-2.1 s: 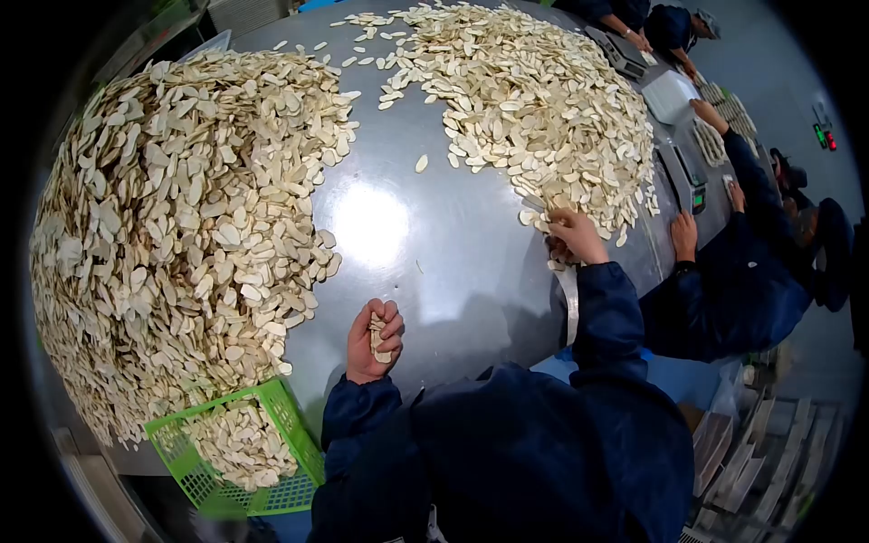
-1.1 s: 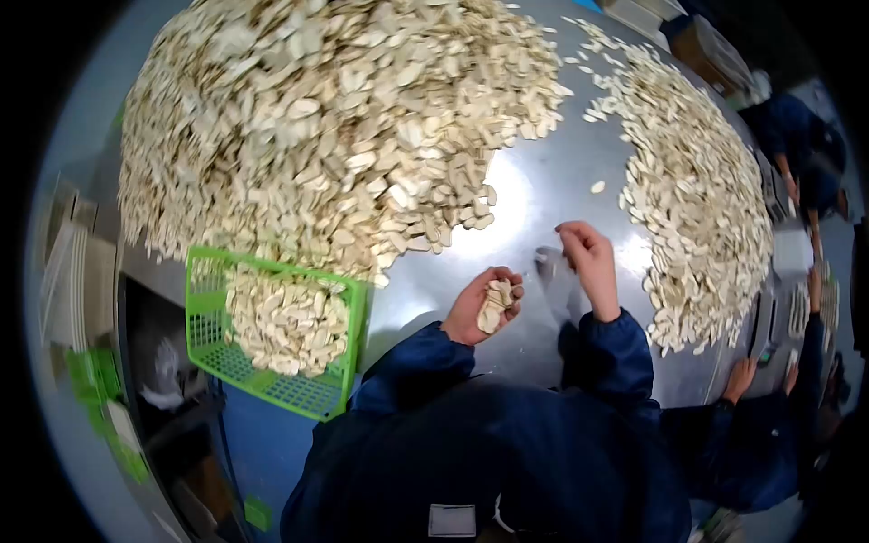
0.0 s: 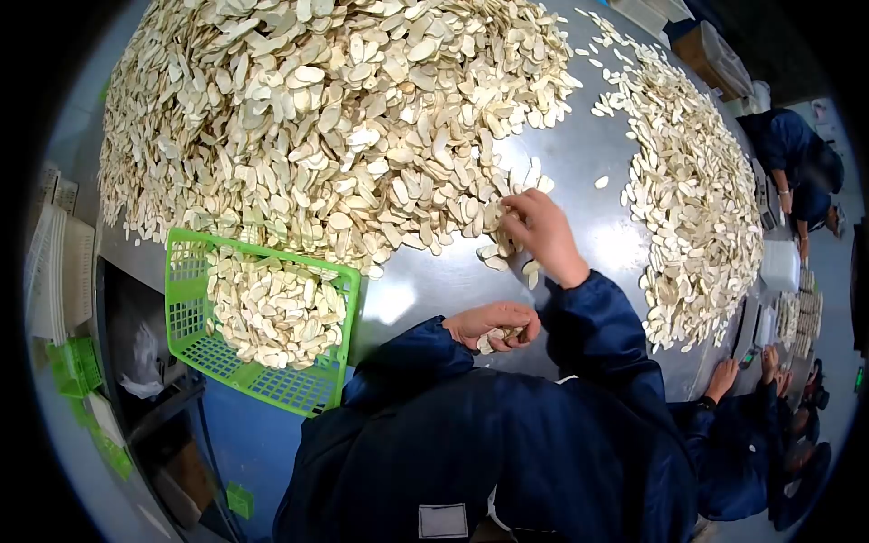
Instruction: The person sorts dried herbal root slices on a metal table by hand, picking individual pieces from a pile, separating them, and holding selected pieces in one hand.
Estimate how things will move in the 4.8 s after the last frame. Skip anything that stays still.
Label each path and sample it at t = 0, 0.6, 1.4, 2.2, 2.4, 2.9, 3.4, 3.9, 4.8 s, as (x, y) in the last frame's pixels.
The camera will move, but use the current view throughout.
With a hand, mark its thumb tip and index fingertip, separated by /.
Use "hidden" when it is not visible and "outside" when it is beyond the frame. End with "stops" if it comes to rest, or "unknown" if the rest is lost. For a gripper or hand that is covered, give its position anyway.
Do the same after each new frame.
small cluster of root slices: (511, 214) (568, 238) (578, 234) stops
narrow pale root slice: hidden hidden hidden (524, 243) (577, 259) (568, 239) (566, 258) (607, 255) (607, 255)
long pale root slice: hidden hidden hidden hidden hidden hidden hidden (543, 264) (549, 297)
left hand: (528, 320)/(526, 338) (534, 332)/(527, 347) (535, 313)/(535, 330) (528, 345)/(531, 345) (532, 331)/(534, 335) (534, 317)/(537, 323) (537, 313)/(535, 322) (536, 313)/(534, 322) (538, 299)/(549, 316)
right hand: (511, 219)/(509, 202) (578, 233)/(570, 231) (537, 247)/(532, 242) (513, 264)/(522, 263) (573, 271)/(576, 269) (570, 245)/(573, 239) (572, 267)/(570, 252) (550, 270)/(555, 260) (570, 291)/(573, 289)

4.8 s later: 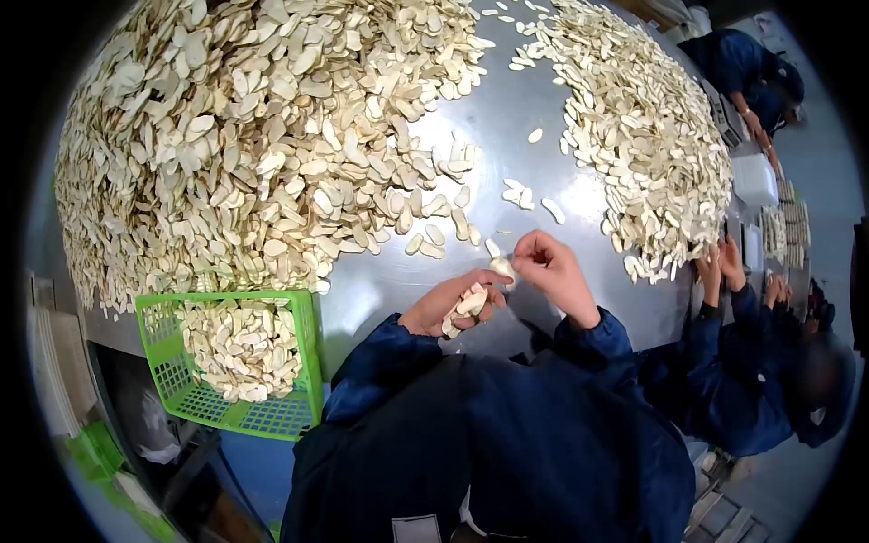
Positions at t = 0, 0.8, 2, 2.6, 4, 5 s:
left hand: (485, 273)/(504, 288) (485, 278)/(488, 303) (477, 271)/(493, 292) (479, 274)/(495, 297) (476, 275)/(485, 291) (482, 276)/(492, 294)
right hand: (518, 256)/(522, 253) (538, 229)/(537, 232) (514, 199)/(517, 188) (481, 238)/(485, 229) (411, 217)/(417, 197) (427, 221)/(422, 210)

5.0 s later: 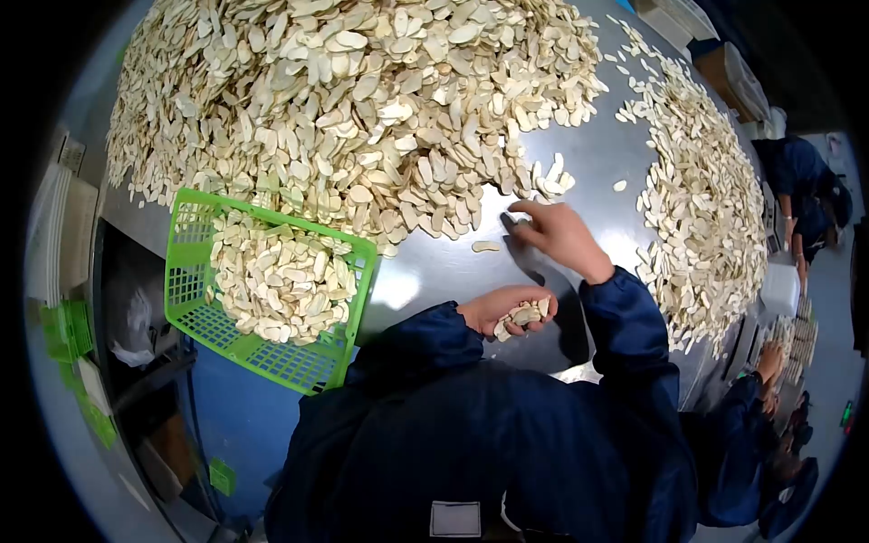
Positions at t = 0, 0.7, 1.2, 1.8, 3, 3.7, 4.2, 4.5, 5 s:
handful of dried root slices: (521, 318) (522, 319) (520, 321) (522, 321) (500, 313) (503, 308) (503, 307) stops
left hand: (547, 294)/(550, 313) (548, 296)/(548, 317) (547, 297)/(547, 319) (548, 298)/(547, 320) (510, 277)/(526, 284) (515, 273)/(527, 281) (512, 272)/(526, 280) (511, 272)/(526, 283) (505, 267)/(523, 269)
right hand: (519, 227)/(515, 215) (569, 234)/(568, 223) (521, 196)/(521, 204) (537, 260)/(545, 249) (544, 261)/(551, 261) (611, 233)/(613, 228) (546, 222)/(551, 221) (536, 210)/(543, 206) (542, 183)/(550, 176)

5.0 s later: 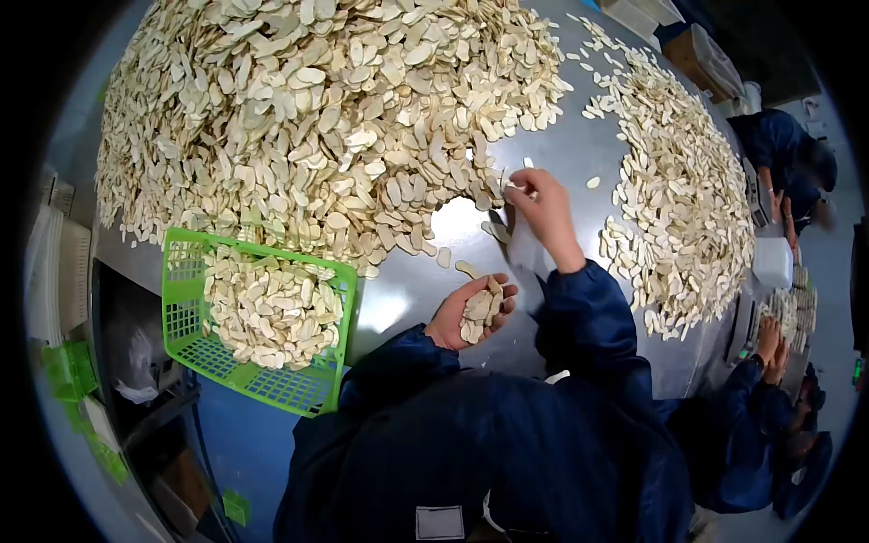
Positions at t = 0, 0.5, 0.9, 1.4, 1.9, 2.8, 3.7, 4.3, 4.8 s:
handful of dried root slices: (481, 311) (483, 316) (484, 316) (484, 316) (485, 316) (469, 319) (466, 337) hidden hidden
small bunch of pale root slices: (508, 183) (553, 215) (578, 241) (571, 226) hidden hidden hidden hidden hidden
left hand: (484, 276)/(501, 276) (492, 282)/(507, 286) (493, 284)/(507, 290) (493, 284)/(508, 288) (493, 283)/(509, 288) (473, 284)/(488, 285) (463, 305)/(476, 299) (184, 364)/(165, 335) (467, 275)/(451, 252)
right hand: (510, 190)/(517, 182) (556, 216)/(552, 210) (586, 224)/(571, 216) (586, 232)/(571, 207) (562, 236)/(558, 223) (529, 237)/(527, 231) (507, 305)/(513, 301) (598, 321)/(589, 314) (609, 348)/(601, 341)

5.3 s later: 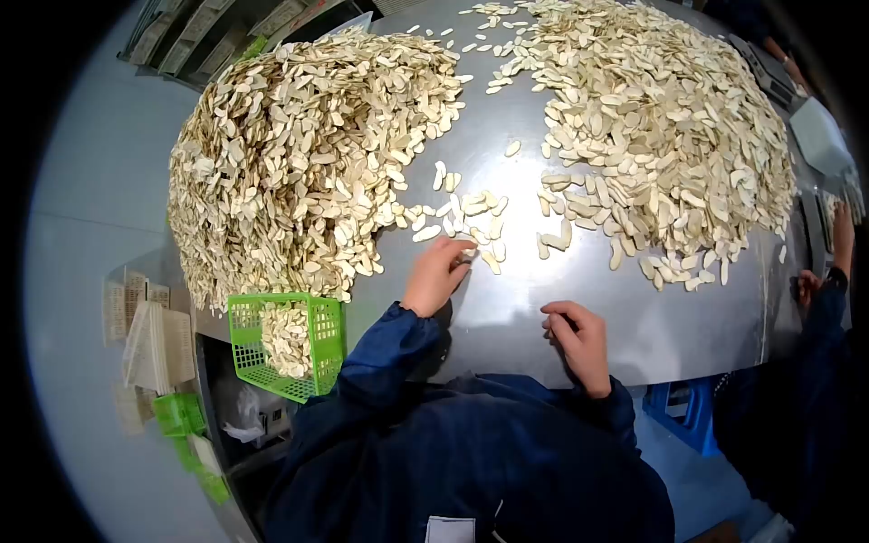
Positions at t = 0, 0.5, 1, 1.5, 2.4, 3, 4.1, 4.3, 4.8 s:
small stack of root slices: hidden hidden hidden hidden hidden (545, 215) (514, 233) (495, 253) (501, 216)
left hand: (467, 267)/(473, 249) (473, 274)/(478, 273) (401, 278)/(407, 270) (407, 266)/(400, 247) (434, 282)/(444, 266) (457, 272)/(468, 254) (451, 250)/(451, 222) (379, 239)/(357, 216) (371, 234)/(361, 213)
right hand: (555, 318)/(544, 312) (514, 300)/(504, 293) (429, 269)/(421, 261) (495, 274)/(486, 256) (593, 184)/(597, 186) (552, 216)/(553, 232) (514, 220)/(505, 225) (482, 231)/(473, 221) (492, 188)/(493, 171)

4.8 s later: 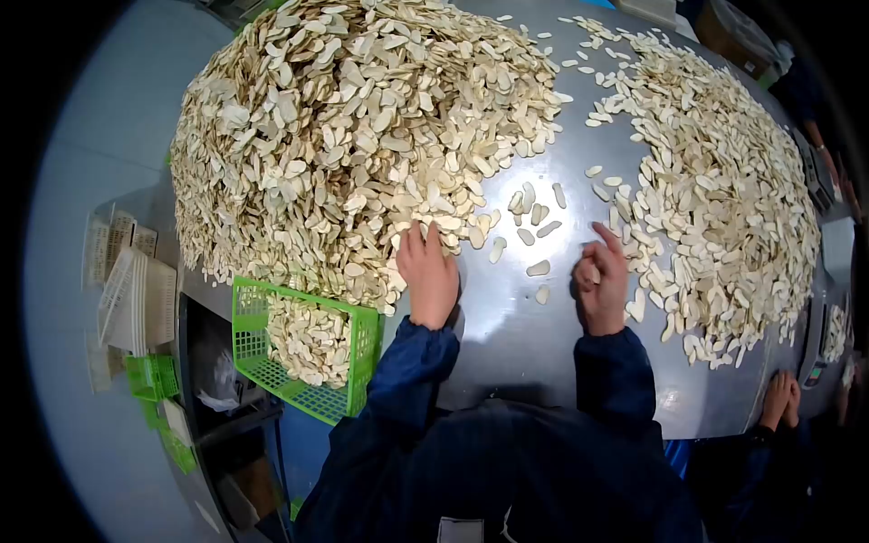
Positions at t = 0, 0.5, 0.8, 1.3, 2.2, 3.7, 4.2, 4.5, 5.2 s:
small stack of root slices: (592, 276) (548, 323) (561, 299) (546, 307) (592, 274) (564, 298) (569, 291) (530, 359) (517, 364)
left hand: (442, 254)/(436, 227) (520, 227)/(512, 211) (525, 239)/(517, 235) (501, 233)/(499, 216) (525, 213)/(525, 201) (559, 174)/(567, 167) (473, 215)/(477, 208) (509, 263)/(509, 244) (545, 261)/(549, 239)
right hand: (594, 247)/(593, 224) (527, 308)/(507, 303) (552, 272)/(536, 267) (537, 288)/(520, 272) (591, 245)/(580, 234) (551, 278)/(535, 257) (564, 270)/(550, 242) (512, 355)/(490, 347) (500, 360)/(477, 359)

